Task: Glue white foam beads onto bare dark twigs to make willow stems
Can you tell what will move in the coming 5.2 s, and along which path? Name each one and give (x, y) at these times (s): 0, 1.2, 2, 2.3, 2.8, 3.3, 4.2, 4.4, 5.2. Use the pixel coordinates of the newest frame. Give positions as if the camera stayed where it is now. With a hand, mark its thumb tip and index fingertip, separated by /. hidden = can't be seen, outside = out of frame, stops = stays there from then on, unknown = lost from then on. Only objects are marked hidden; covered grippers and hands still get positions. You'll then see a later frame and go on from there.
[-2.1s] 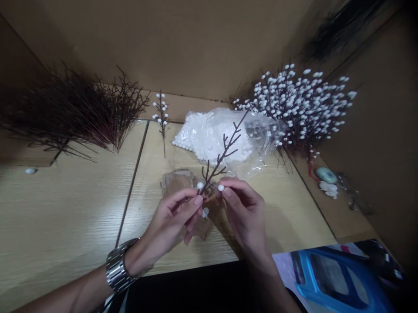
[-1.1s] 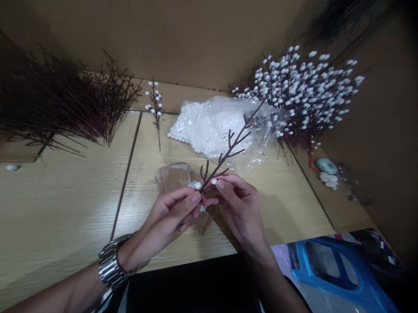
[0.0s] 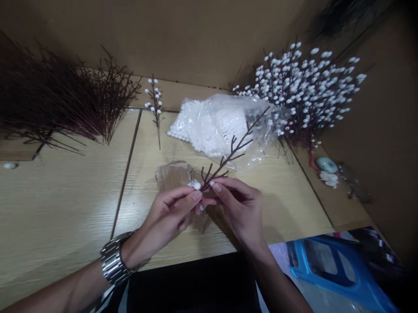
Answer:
dark branched twig: (217, 170) (218, 173) (205, 165) (206, 165) (210, 168) (219, 175) (233, 155) (218, 159) (196, 164)
white foam bead: (212, 183) (214, 186) (205, 176) (205, 177) (208, 178) (218, 186) (194, 191) (188, 192) (172, 198)
white foam bead: hidden hidden hidden hidden (223, 183) (274, 163) (299, 110) (288, 115) (206, 188)
left hand: (200, 195)/(203, 209) (200, 191)/(210, 201) (193, 185)/(201, 190) (194, 185)/(202, 190) (192, 184)/(205, 192) (200, 184)/(216, 198) unknown
right hand: (213, 186)/(212, 181) (230, 134)/(227, 136) (209, 203)/(198, 203) (209, 205)/(197, 204) (225, 185)/(221, 180) (273, 164)/(273, 161) (301, 112)/(292, 108) (289, 117)/(282, 112) (208, 190)/(204, 185)

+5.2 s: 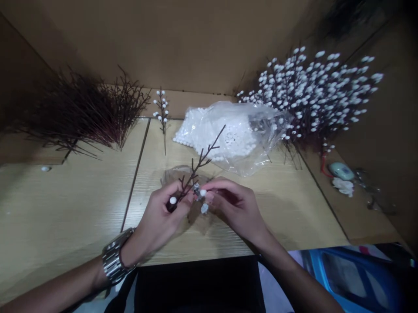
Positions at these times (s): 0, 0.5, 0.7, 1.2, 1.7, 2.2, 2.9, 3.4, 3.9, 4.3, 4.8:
dark branched twig: (195, 170) (196, 178) (196, 177) (195, 177) (197, 179) (200, 178) (198, 178) (198, 175) (212, 190) (219, 205) (197, 189)
white foam bead: (173, 200) (175, 204) (175, 203) (175, 201) (178, 201) (184, 194) (182, 196) (180, 196) (183, 210) (189, 215) (188, 222)
white foam bead: (203, 192) (200, 191) (200, 191) (200, 192) (200, 193) (204, 190) (201, 192) (199, 192) (208, 211) (196, 203) (176, 194)
left hand: (195, 192)/(190, 205) (199, 196)/(197, 203) (199, 196)/(196, 206) (198, 195)/(190, 209) (198, 196)/(192, 209) (200, 195)/(197, 204) (198, 194)/(200, 205) (197, 193)/(198, 204) (206, 211)/(203, 227) (209, 226)/(211, 204) (198, 205)/(189, 209)
right hand: (205, 194)/(201, 189) (202, 195)/(200, 188) (203, 194)/(200, 188) (202, 196)/(200, 188) (202, 197)/(200, 189) (205, 192)/(203, 185) (203, 196)/(201, 189) (201, 198)/(198, 189) (252, 139)/(245, 142) (270, 143)/(264, 154) (248, 116)/(235, 123)

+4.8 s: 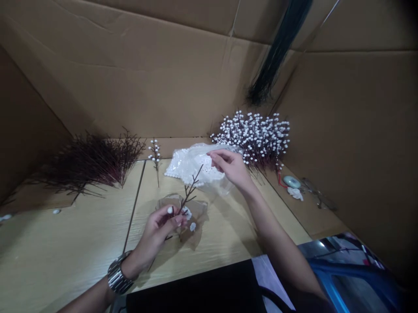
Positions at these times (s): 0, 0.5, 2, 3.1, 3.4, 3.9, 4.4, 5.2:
dark branched twig: (184, 204) (184, 213) (182, 209) (182, 210) (182, 211) (183, 211) (184, 211) (187, 213)
white foam bead: (170, 210) (172, 215) (173, 210) (173, 212) (173, 212) (175, 214) stops
white foam bead: hidden hidden (199, 206) (190, 213) (191, 213) (190, 213) (192, 212) (194, 215)
left hand: (185, 215)/(179, 220) (187, 222)/(177, 227) (186, 214)/(181, 220) (186, 213)/(184, 219) (186, 213)/(184, 220) (188, 215)/(188, 220) (187, 213)/(189, 217) (189, 216)/(188, 220)
right hand: (210, 155)/(206, 159) (204, 164)/(205, 163) (199, 208)/(198, 206) (191, 216)/(190, 210) (191, 216)/(191, 210) (192, 217)/(191, 211) (204, 201)/(201, 196) (203, 166)/(201, 168)

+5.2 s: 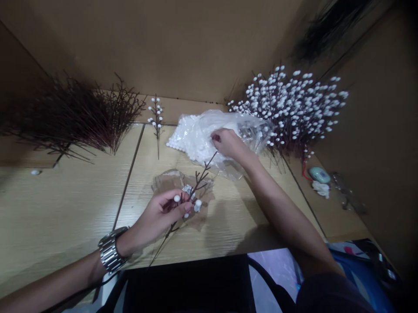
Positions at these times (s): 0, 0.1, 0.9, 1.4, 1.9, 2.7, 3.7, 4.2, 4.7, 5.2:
white foam bead: (199, 203) (198, 203) (195, 198) (195, 198) (195, 199) (198, 207) stops
white foam bead: hidden hidden hidden hidden (208, 194) (199, 200) (197, 201) stops
right hand: (215, 141)/(211, 142) (214, 140)/(211, 141) (206, 202)/(196, 201) (206, 201)/(197, 198) (209, 195)/(206, 192) (200, 200)/(199, 197) (197, 203)/(197, 200) (196, 207)/(196, 203) (198, 203)/(197, 200) (199, 202)/(197, 198)

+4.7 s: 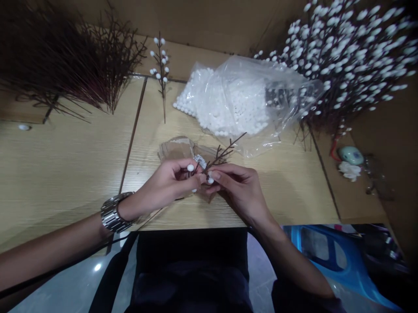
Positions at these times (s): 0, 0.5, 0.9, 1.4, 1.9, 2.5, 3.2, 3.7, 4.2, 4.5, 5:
white foam bead: (210, 174) (210, 174) (212, 176) (211, 176) (209, 176) (210, 178) (267, 162) hidden hidden hidden hidden
right hand: (211, 174)/(210, 171) (214, 172)/(211, 168) (214, 177)/(209, 172) (210, 179)/(210, 174) (212, 174)/(213, 172) (207, 178)/(207, 179) (264, 165)/(263, 161) outside outside (306, 147)/(289, 115) (227, 116)/(230, 113)

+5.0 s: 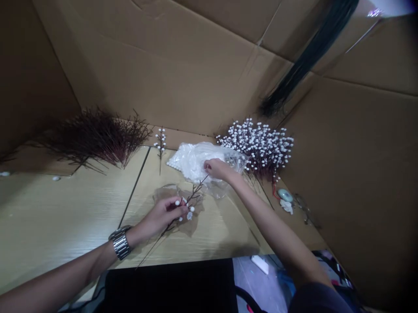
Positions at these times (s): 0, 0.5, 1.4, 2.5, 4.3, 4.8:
white foam bead: hidden (207, 167) hidden (195, 201) hidden hidden
right hand: (203, 171)/(205, 169) (204, 169)/(207, 170) (194, 213)/(187, 212) (196, 201)/(194, 201) (301, 207)/(295, 203) (284, 202)/(281, 200)

